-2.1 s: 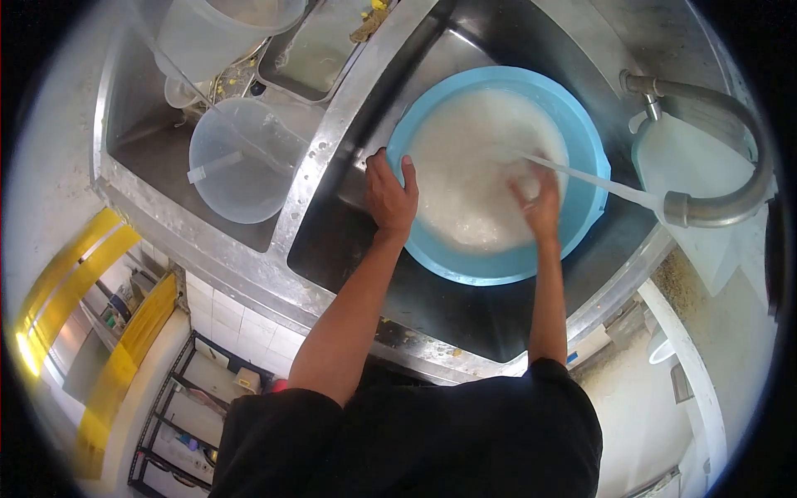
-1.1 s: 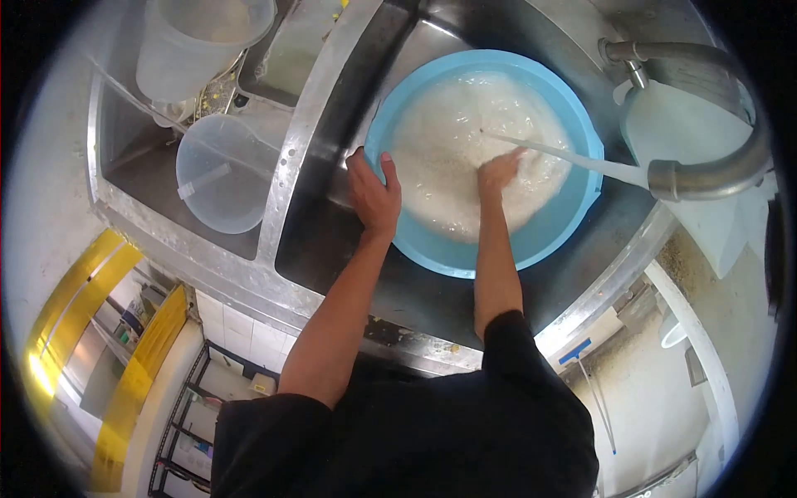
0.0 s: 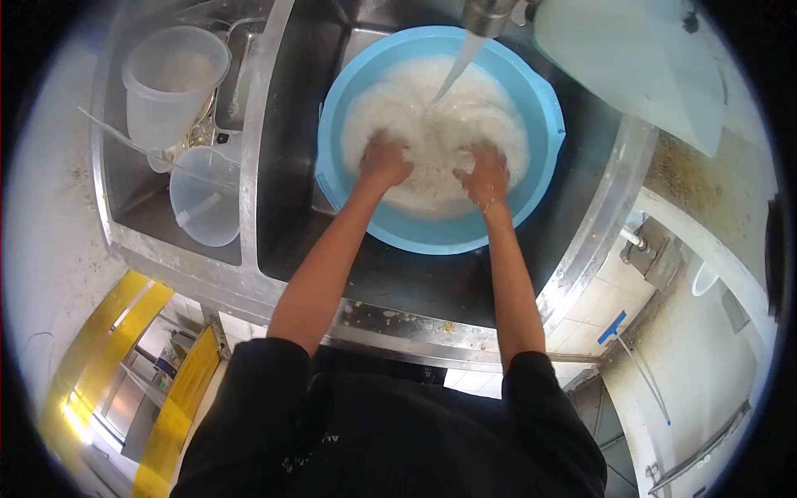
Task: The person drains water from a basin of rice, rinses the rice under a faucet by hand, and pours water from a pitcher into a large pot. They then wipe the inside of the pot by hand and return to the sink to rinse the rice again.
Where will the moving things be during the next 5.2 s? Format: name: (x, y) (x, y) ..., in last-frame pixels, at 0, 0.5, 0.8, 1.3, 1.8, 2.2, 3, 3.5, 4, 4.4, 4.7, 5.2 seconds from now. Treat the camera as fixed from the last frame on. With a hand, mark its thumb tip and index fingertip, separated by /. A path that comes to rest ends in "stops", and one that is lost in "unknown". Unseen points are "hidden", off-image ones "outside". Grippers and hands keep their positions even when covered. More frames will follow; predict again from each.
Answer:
white rice: (436, 139) (433, 162) (439, 129) (441, 133) (439, 135) (438, 125) (435, 134) (435, 136) (438, 135) (437, 137) (437, 143) (440, 133)
left hand: (414, 161)/(400, 143) (405, 152)/(428, 169) (396, 121)/(380, 129) (421, 122)/(413, 124) (392, 86)/(386, 98) (431, 93)/(426, 91) (422, 137)/(417, 133) (412, 156)/(412, 143) (436, 126)/(438, 109) (435, 141)/(429, 115) (409, 177)/(407, 162) (424, 126)/(423, 120)
right hand: (451, 174)/(465, 150) (446, 165)/(445, 169) (473, 147)/(487, 140) (462, 129)/(469, 120) (487, 102)/(497, 109) (449, 120)/(459, 98) (449, 145)/(453, 131) (457, 171)/(462, 156) (458, 146)/(462, 133) (470, 137)/(470, 118) (452, 145)/(456, 116) (438, 147)/(447, 124)

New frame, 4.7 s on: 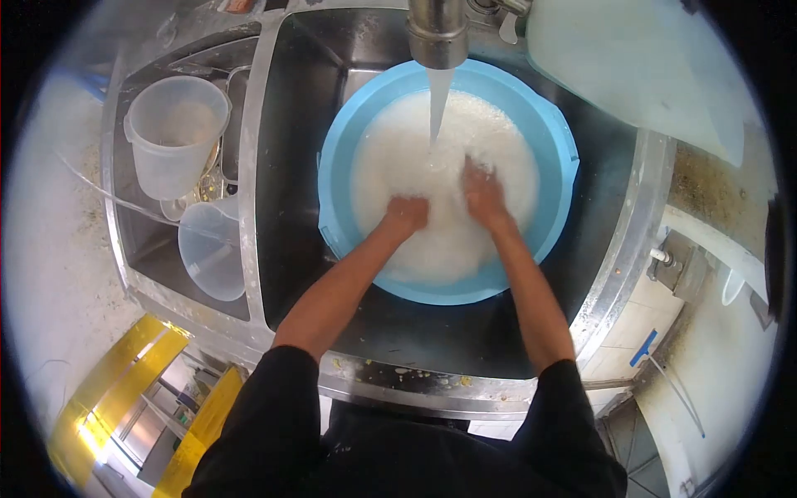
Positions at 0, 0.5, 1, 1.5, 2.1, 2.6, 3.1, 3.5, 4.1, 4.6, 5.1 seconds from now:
left hand: (420, 222)/(418, 206) (430, 167)/(429, 160) (414, 180)/(410, 175) (430, 225)/(424, 214) (443, 164)/(434, 160) (497, 156)/(462, 126) (490, 160)/(458, 142) (515, 137)/(473, 148) (359, 119)/(338, 98) (352, 118)/(337, 99) (354, 115)/(337, 99)
right hand: (462, 184)/(463, 153) (450, 187)/(456, 161) (480, 190)/(490, 155) (468, 152)/(473, 135) (465, 201)/(478, 184) (454, 204)/(462, 193) (449, 199)/(456, 191) (449, 191)/(455, 185) (411, 144)/(430, 127) (414, 75)/(433, 102) (445, 94)/(437, 102)

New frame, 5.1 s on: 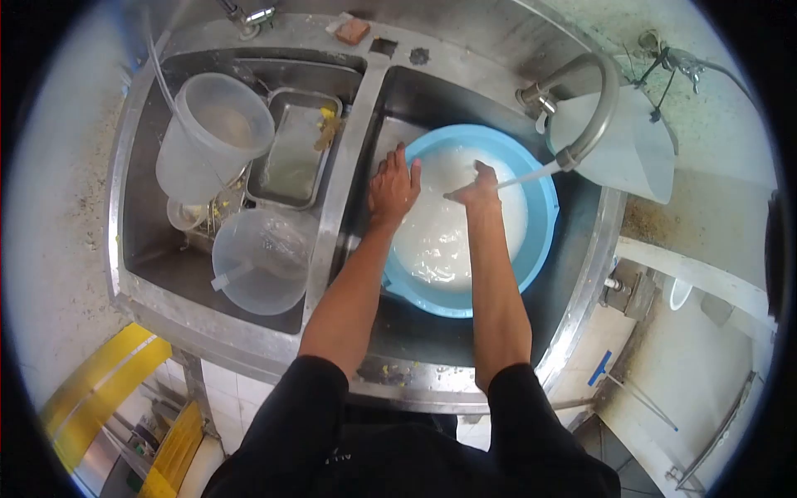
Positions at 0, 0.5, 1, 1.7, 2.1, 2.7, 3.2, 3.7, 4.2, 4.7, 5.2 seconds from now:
blue plastic basin: (466, 220) (466, 220) (463, 220) (461, 221) (477, 230) (481, 242) stops
white rice: (457, 219) (457, 219) (460, 219) (455, 220) (467, 229) (473, 238) stops
white faucet handle: (542, 122) (545, 120) (559, 100) hidden hidden hidden hidden hidden hidden hidden hidden
left hand: (418, 160)/(400, 144) (421, 162)/(402, 149) (415, 161)/(398, 153) (413, 160)/(391, 162) (421, 166)/(401, 170) (414, 168)/(404, 182) (408, 162)/(404, 165) (412, 156)/(401, 181) (436, 141)/(428, 149) (430, 144)/(423, 155) (429, 143)/(421, 154)
right hand: (479, 155)/(463, 159) (555, 112)/(542, 114) (535, 179)/(558, 170) (543, 205)/(561, 187) (564, 219)/(579, 201) (571, 241)/(580, 227) (571, 246)/(580, 230) (570, 246)/(579, 233) stops

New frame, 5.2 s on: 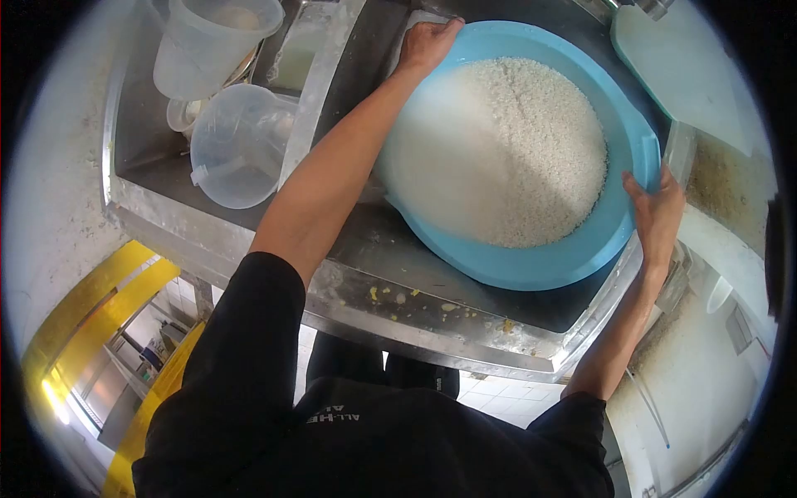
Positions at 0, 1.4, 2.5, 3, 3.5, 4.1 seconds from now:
white rice: (511, 152) (505, 149) (499, 146) stops
left hand: (461, 23)/(452, 41) (444, 22)/(432, 45) (444, 19)/(437, 42) (441, 18)/(435, 36) (440, 21)/(434, 40) (438, 19)/(431, 33)

